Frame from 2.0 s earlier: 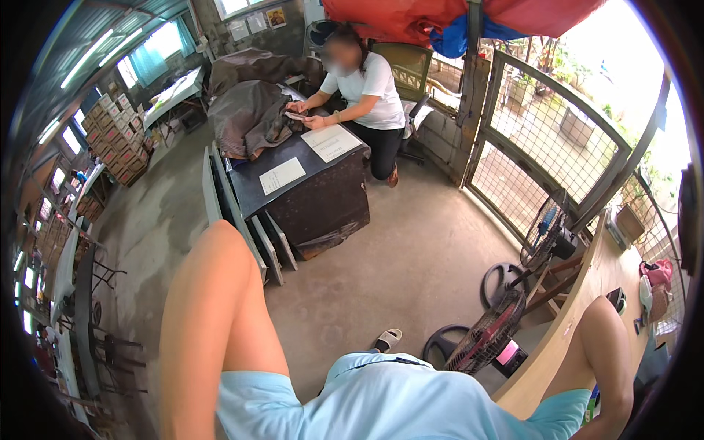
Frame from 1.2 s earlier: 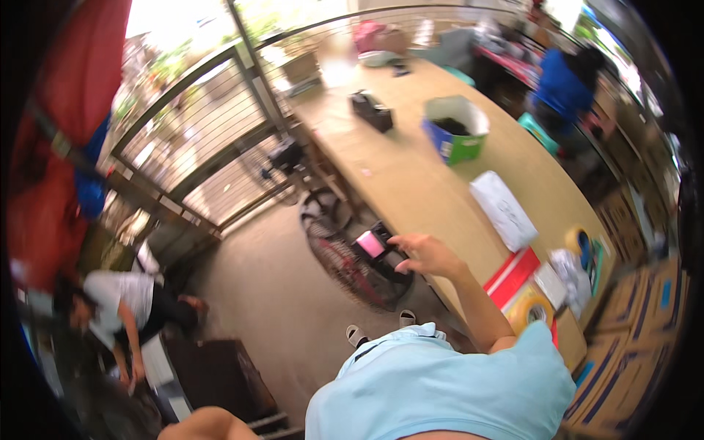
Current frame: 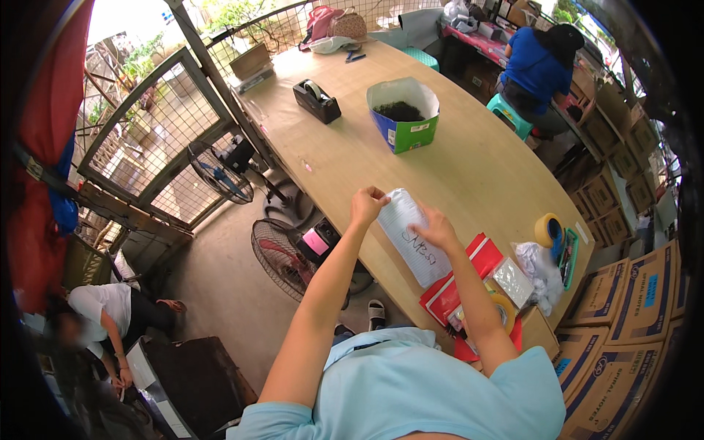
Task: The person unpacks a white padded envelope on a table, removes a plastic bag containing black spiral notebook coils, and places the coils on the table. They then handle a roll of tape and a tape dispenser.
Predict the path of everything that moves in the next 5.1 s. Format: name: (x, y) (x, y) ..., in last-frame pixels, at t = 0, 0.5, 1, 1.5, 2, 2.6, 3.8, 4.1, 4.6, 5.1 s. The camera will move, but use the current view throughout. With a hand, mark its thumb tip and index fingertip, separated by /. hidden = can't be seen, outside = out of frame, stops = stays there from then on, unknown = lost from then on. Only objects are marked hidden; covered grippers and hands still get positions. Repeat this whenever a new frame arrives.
white paper-wrapped bundle: (414, 236) (410, 238) (410, 236) (406, 237) (371, 236) (388, 218) (407, 241) (414, 242) (423, 236) (429, 238)
white outer paper wrapper with handwriting: (416, 240) (410, 238) (415, 235) (412, 235) (381, 228) (401, 221) (415, 241) (423, 239) (435, 235) (440, 238)
left hand: (388, 200)/(381, 198) (392, 201)/(385, 196) (412, 223)/(393, 192) (421, 242)/(397, 204) (387, 236)/(349, 205) (386, 231)/(398, 220) (407, 241)/(406, 191) (403, 236)/(402, 201) (402, 222)/(403, 204) (421, 239)/(426, 189)
right hand: (410, 228)/(419, 202) (397, 192)/(398, 190) (447, 198)/(444, 198) (467, 220)/(470, 220) (411, 214)/(412, 214) (448, 221)/(436, 226) (431, 231)/(442, 206) (453, 229)/(467, 206) (464, 220)/(478, 202) (445, 198)/(460, 194)

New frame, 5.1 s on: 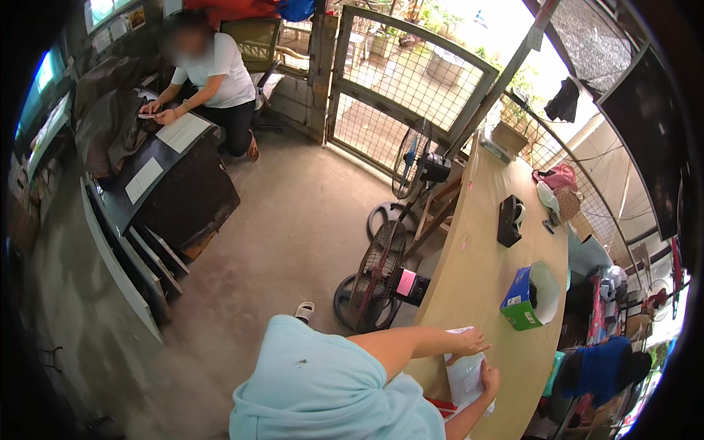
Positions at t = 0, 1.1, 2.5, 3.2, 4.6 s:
white paper-wrapped bundle: (464, 372) (463, 371) (471, 358) (466, 347) (454, 380)
white outer paper wrapper with handwriting: (468, 379) (465, 397) (453, 395) (514, 422) (519, 383)
left hand: (445, 364)/(485, 345) (443, 368)/(480, 356) (445, 354)/(483, 342) (442, 343)/(472, 329) (422, 382)/(467, 372)
right hand: (483, 363)/(489, 371) (492, 390)/(496, 393) (474, 376)/(497, 383) (515, 437)/(519, 438) (523, 402)/(533, 396)

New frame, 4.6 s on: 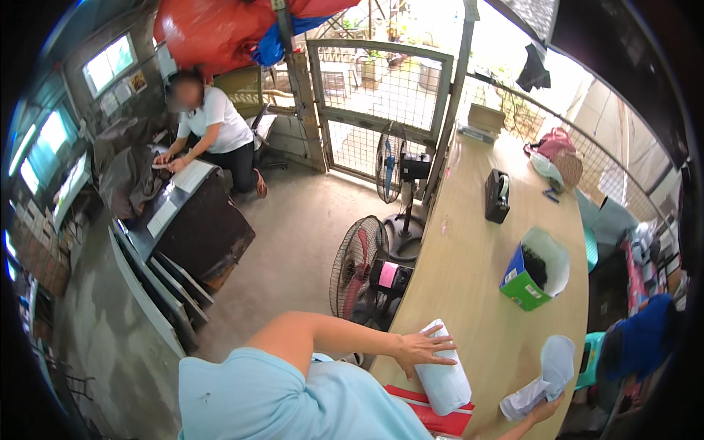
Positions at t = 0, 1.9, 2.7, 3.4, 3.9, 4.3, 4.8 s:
white outer paper wrapper with handwriting: (544, 377) (412, 273) (413, 301) (387, 314) (395, 301) (397, 300) (425, 269)
left hand: (407, 374)/(458, 362) (441, 323)/(437, 295) (395, 285)/(396, 261) (363, 350)/(382, 345) (363, 336)/(377, 337) (365, 332)/(389, 333) (389, 340)/(389, 332)
right hand: (550, 399)/(562, 390) (413, 285)/(412, 257) (422, 283)/(416, 283) (359, 306)/(360, 305) (363, 286)/(368, 297) (368, 283)/(368, 283) (403, 267)/(399, 262)

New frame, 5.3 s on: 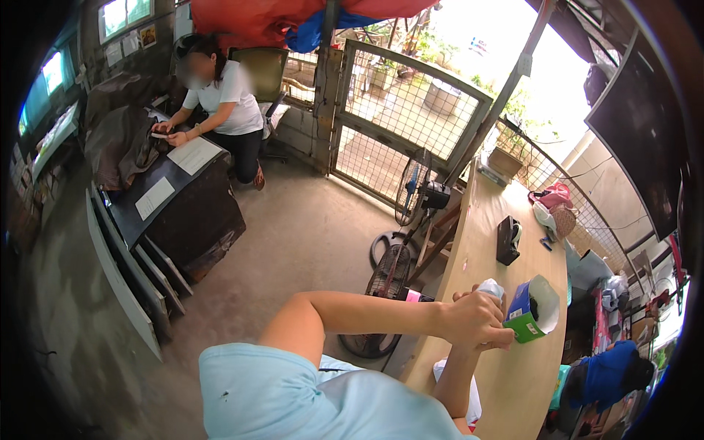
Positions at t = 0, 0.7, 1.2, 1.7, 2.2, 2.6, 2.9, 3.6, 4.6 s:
white outer paper wrapper with handwriting: (489, 291) hidden hidden (483, 321) (533, 311) hidden hidden hidden outside
left hand: (489, 350)/(489, 340) (429, 387)/(439, 386) (475, 359)/(479, 354) (483, 329)/(488, 296) (418, 314)/(423, 283) (429, 340)/(449, 306) (440, 388)/(483, 375) (417, 319)/(427, 278) (441, 389)/(478, 363)
right hand: (473, 298)/(464, 290) (413, 337)/(408, 344) (471, 302)/(460, 306) (503, 315)/(493, 316) (543, 306)/(543, 311) (549, 375)/(551, 375) outside (523, 303)/(526, 296) outside

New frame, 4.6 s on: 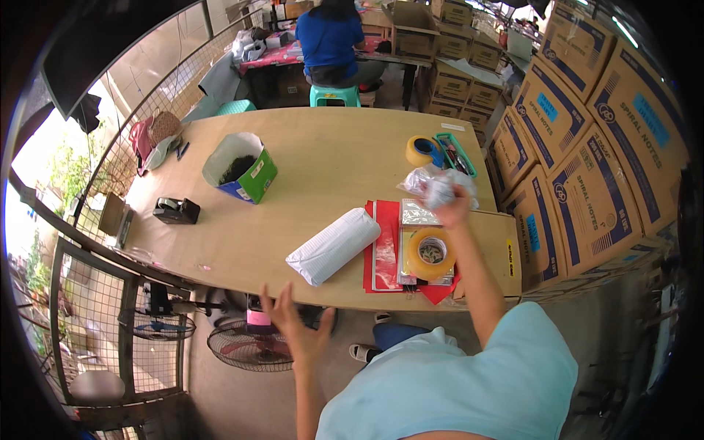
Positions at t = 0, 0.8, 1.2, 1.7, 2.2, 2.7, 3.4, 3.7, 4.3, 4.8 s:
white outer paper wrapper with handwriting: (442, 191) (474, 200) (461, 180) (453, 191) (443, 204) (429, 222) (387, 196) hidden hidden hidden
clear plastic bag of crumpled paper: (427, 185) (427, 185) (419, 172) (374, 179) (385, 185) (385, 186) (381, 194) (375, 195) (380, 191) (373, 192)
left hand: (329, 310)/(287, 285) (429, 173)/(408, 157) (405, 179)/(399, 164) (400, 203)/(385, 182) (395, 216)/(384, 224) (395, 233)/(375, 189) (395, 234)/(366, 193) (389, 236)/(357, 199) (384, 263)/(367, 232) (346, 266)/(324, 221)
right hand: (454, 183)/(439, 174) (454, 174)/(458, 186) (442, 178)/(435, 162) (420, 189)/(415, 170) (433, 196)/(431, 192) (417, 198)/(397, 209) (385, 181)/(386, 173) (388, 201)/(384, 193) (389, 222)/(376, 210) (388, 206)/(376, 187)

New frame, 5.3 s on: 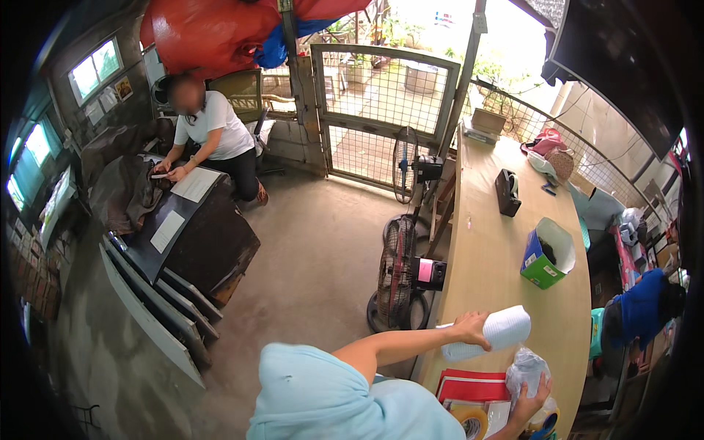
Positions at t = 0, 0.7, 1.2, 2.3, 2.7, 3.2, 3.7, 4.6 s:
clear plastic bag of crumpled paper: (528, 376) (526, 397) (530, 410) stops
left hand: (484, 350)/(489, 316) (487, 353)/(484, 328) (492, 354)/(487, 321) (481, 307)/(479, 299) (496, 308)/(495, 299) (492, 315)/(497, 290) (496, 315)/(477, 287) (489, 318)/(476, 280)
right hand: (526, 389)/(545, 376) (523, 415)/(542, 393) (509, 346)/(530, 335) (475, 350)/(511, 326) (501, 317)/(515, 314) (516, 327)/(512, 332) (512, 316)/(508, 322) (541, 317)/(540, 320)

